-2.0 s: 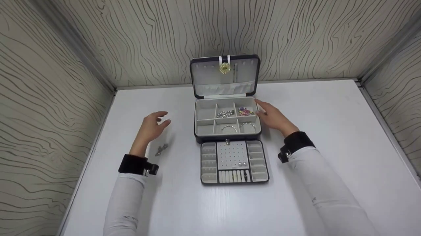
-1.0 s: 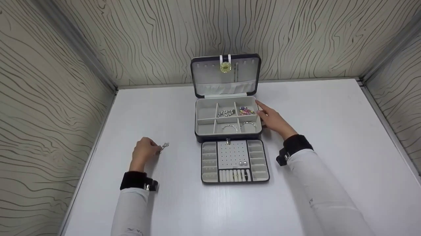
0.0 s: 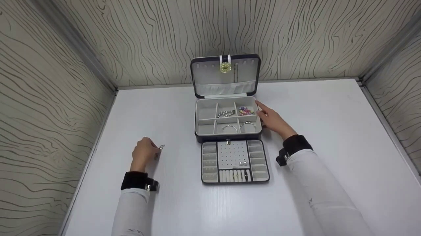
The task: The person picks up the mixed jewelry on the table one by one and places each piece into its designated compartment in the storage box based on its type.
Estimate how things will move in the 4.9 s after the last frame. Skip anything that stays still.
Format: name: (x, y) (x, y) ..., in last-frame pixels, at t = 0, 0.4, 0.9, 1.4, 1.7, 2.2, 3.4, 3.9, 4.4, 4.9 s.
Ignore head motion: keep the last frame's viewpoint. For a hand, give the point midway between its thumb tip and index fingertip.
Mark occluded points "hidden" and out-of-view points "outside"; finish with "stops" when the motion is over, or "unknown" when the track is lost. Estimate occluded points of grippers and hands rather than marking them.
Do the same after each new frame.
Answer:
short thin silver chain: (159, 150) (161, 150) (160, 146) (153, 133) (159, 132) (168, 132) (168, 129) (176, 126) (186, 121) (199, 108)
left hand: (163, 156) (165, 154) (167, 147) (162, 138) (164, 128) (175, 127) (176, 123) (181, 123) (192, 115) (204, 102)
right hand: (262, 112) (262, 112) (262, 112) (262, 112) (262, 112) (262, 112) (262, 112) (262, 111) (261, 111) (254, 103)

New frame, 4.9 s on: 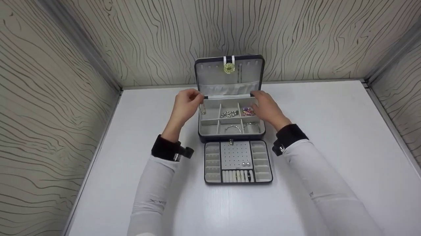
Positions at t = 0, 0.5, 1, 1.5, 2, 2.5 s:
short thin silver chain: (203, 108) (208, 97) (212, 97) (215, 98) (216, 95) hidden
left hand: (208, 102) (215, 92) (219, 92) (222, 92) (223, 89) unknown

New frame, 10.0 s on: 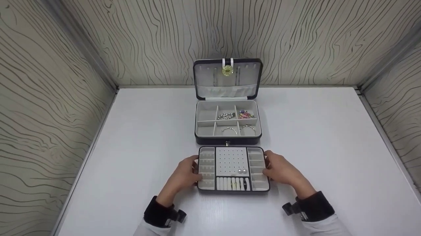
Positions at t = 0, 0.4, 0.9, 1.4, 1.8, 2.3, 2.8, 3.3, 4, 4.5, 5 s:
gray jewelry insert tray: (233, 168) (233, 153) (231, 123) (230, 114) (229, 115) (229, 117) stops
left hand: (205, 171) (205, 156) (203, 126) (204, 119) (205, 121) (205, 125) (205, 126) (204, 123) (201, 127) (201, 127) unknown
right hand: (268, 168) (269, 153) (268, 123) (265, 114) (262, 115) (262, 117) (261, 118) (262, 118) (262, 119) (263, 101) unknown

